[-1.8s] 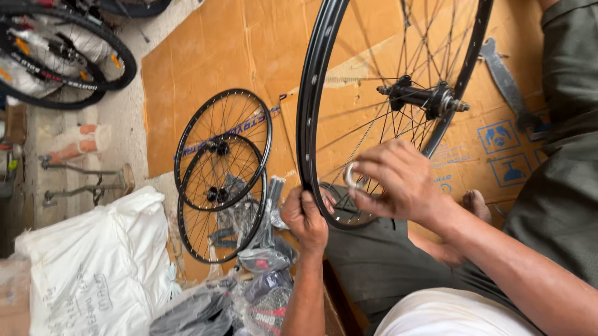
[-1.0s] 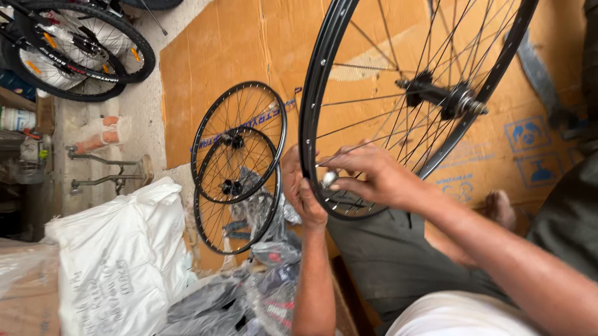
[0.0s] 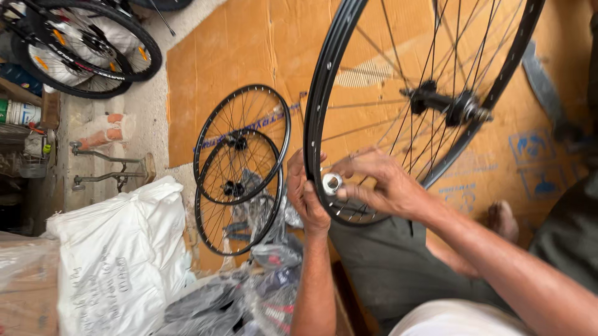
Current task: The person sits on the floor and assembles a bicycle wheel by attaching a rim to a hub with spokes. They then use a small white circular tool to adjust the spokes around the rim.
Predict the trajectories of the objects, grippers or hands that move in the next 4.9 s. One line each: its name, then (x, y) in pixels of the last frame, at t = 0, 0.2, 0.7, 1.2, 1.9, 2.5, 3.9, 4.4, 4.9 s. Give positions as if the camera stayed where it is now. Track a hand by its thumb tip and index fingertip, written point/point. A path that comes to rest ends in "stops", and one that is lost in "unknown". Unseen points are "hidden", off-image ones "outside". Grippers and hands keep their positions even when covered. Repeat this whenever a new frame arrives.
small round silver-white spoke wrench: (332, 184) (329, 181) (332, 182) (333, 183) (349, 172) (344, 179) (339, 184) (341, 183) (365, 160)
left hand: (308, 184)/(307, 152) (305, 181)/(304, 148) (307, 185)/(309, 151) (310, 184)/(318, 152) (327, 184)/(333, 174) (320, 178)/(328, 157) (314, 183)/(324, 162) (317, 183)/(327, 163) (331, 185)/(342, 187)
right hand: (342, 201)/(333, 180) (337, 188)/(326, 168) (342, 200)/(333, 179) (343, 188)/(329, 164) (349, 179)/(347, 162) (348, 188)/(339, 169) (345, 196)/(342, 173) (350, 207)/(352, 185) (366, 184)/(368, 166)

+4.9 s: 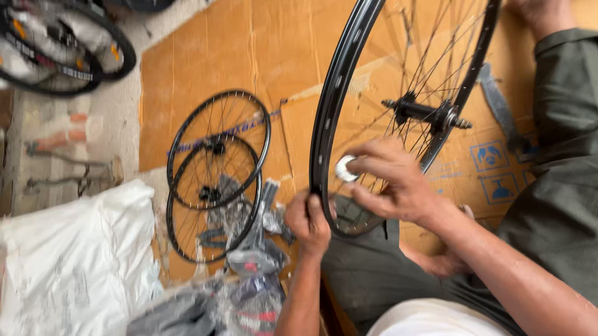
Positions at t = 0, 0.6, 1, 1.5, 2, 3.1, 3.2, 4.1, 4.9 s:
small round silver-white spoke wrench: (348, 169) (319, 200) (313, 202) (313, 200) (311, 200) (343, 190) (334, 203) (334, 192) (331, 195)
left hand: (313, 194)/(324, 196) (297, 202)/(289, 168) (294, 205)/(280, 168) (291, 202)/(278, 164) (291, 204)/(280, 164) (305, 192)/(315, 175) (304, 192)/(314, 175) (311, 192)/(314, 173) (306, 194)/(318, 171)
right hand: (348, 192)/(350, 174) (327, 211)/(319, 185) (320, 211)/(313, 190) (325, 222)/(317, 194) (320, 203)/(312, 182) (339, 205)/(340, 184) (341, 218)/(335, 195) (340, 211)/(336, 189) (340, 217)/(343, 198)

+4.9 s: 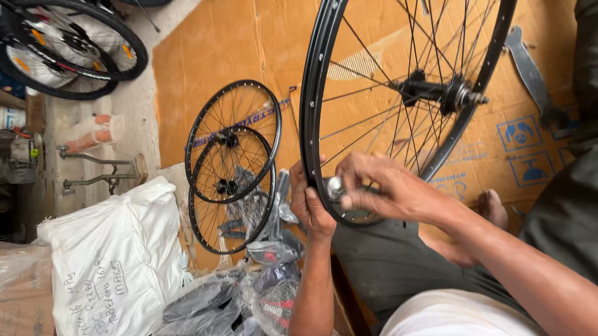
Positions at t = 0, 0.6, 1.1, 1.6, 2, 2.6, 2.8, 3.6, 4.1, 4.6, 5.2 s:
black spoked bicycle wheel: (423, 91) (423, 95) (430, 89) (433, 94) (426, 97) (428, 102) (432, 101) (433, 98) (425, 101) (428, 101) (426, 96)
small round silver-white spoke wrench: (335, 188) (334, 191) (343, 181) (341, 182) (336, 190) (335, 180) (334, 176) (326, 182) (322, 184) (327, 184) (353, 166)
left hand: (309, 188)/(322, 164) (308, 194)/(319, 164) (322, 191)/(330, 183) (319, 199)/(327, 174) (313, 195)/(320, 170) (312, 189)/(316, 161) (311, 183)/(319, 158) (302, 188)/(307, 156) (299, 189)/(307, 155) (303, 188)/(305, 158) (307, 181)/(319, 179)
right hand: (346, 210)/(348, 191) (344, 209)/(339, 185) (348, 200)/(347, 179) (345, 200)/(338, 176) (342, 198)/(330, 179) (340, 190)/(329, 168) (341, 193)/(331, 172) (335, 182)/(322, 160) (331, 205)/(320, 176) (332, 192)/(324, 168) (348, 182)/(353, 161)

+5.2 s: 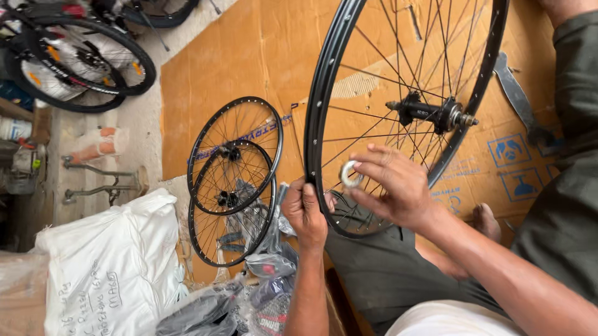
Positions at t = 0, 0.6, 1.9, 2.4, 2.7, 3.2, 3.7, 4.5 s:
small round silver-white spoke wrench: (351, 174) (332, 188) (334, 188) (335, 190) (340, 188) (352, 196) (345, 189) (328, 197)
left hand: (308, 189)/(319, 187) (307, 191)/(317, 170) (310, 189)/(321, 169) (313, 193)/(321, 175) (304, 202)/(301, 179) (316, 200)/(324, 181) (317, 207)/(322, 180) (305, 201)/(298, 168)
right hand: (346, 189)/(351, 168) (343, 215)/(338, 185) (339, 197)/(334, 177) (346, 212)/(349, 195) (344, 210)/(343, 182) (360, 208)/(354, 194) (344, 210)/(346, 184) (335, 203)/(325, 191)

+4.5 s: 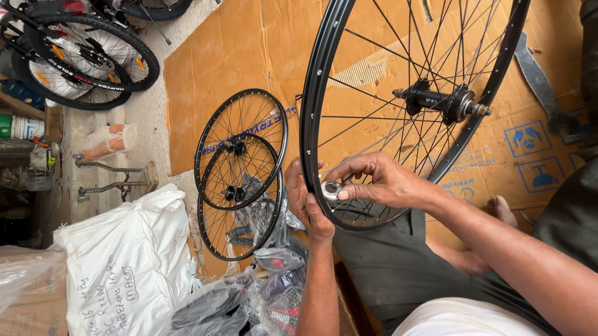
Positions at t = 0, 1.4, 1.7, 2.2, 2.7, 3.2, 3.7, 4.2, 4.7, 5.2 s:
black spoked bicycle wheel: (427, 100) (430, 100) (433, 97) (430, 100) (426, 104) (423, 100) (456, 141) (510, 100) (427, 104) (417, 91)
small round silver-white spoke wrench: (332, 190) (329, 191) (330, 191) (328, 194) (322, 193) hidden hidden hidden (414, 180) (336, 174)
left hand: (307, 196)/(300, 161) (304, 199)/(294, 158) (305, 197)/(295, 156) (302, 199)/(291, 159) (300, 199)/(291, 163) (311, 190)/(326, 173) (361, 142)/(374, 136) (387, 54)/(408, 58) (327, 141)/(340, 149) (310, 189)/(317, 164)
right hand: (340, 197)/(329, 184) (338, 210)/(327, 185) (336, 198)/(327, 171) (333, 200)/(328, 184) (335, 211)/(333, 193) (362, 182)/(359, 171) (439, 219)/(437, 205) (426, 226)/(432, 220) (410, 196)/(419, 164) (337, 187)/(334, 165)

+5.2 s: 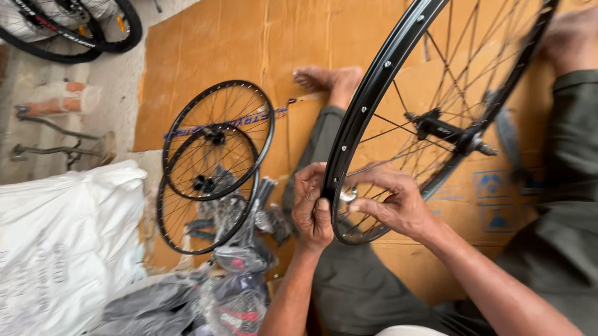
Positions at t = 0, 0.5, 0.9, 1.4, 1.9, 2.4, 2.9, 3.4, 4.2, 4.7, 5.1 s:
black spoked bicycle wheel: (441, 130) (432, 127) (436, 126) (439, 126) (443, 125) (437, 128) (439, 121) (446, 128) (451, 124) (450, 122) (439, 132)
small round silver-white spoke wrench: (348, 193) (328, 204) (329, 200) (333, 199) (352, 183) (347, 214) (345, 214) (351, 205) (351, 200) (349, 205) (361, 195)
left hand: (324, 203)/(332, 180) (313, 205)/(318, 178) (310, 204)/(316, 178) (310, 208)/(323, 185) (324, 197)/(331, 174) (327, 196)/(333, 173) (324, 197)/(329, 172) (331, 201)/(335, 176) (330, 198)/(340, 175) (332, 197)/(339, 173) (323, 220)/(339, 208)
right hand: (347, 205)/(347, 184) (338, 205)/(333, 192) (334, 214)/(327, 186) (340, 214)/(340, 193) (349, 201)/(356, 183) (354, 223)/(348, 196) (350, 228)/(349, 203) (363, 226)/(359, 201) (355, 218)/(360, 195) (353, 224)/(351, 196) (363, 211)/(368, 195)

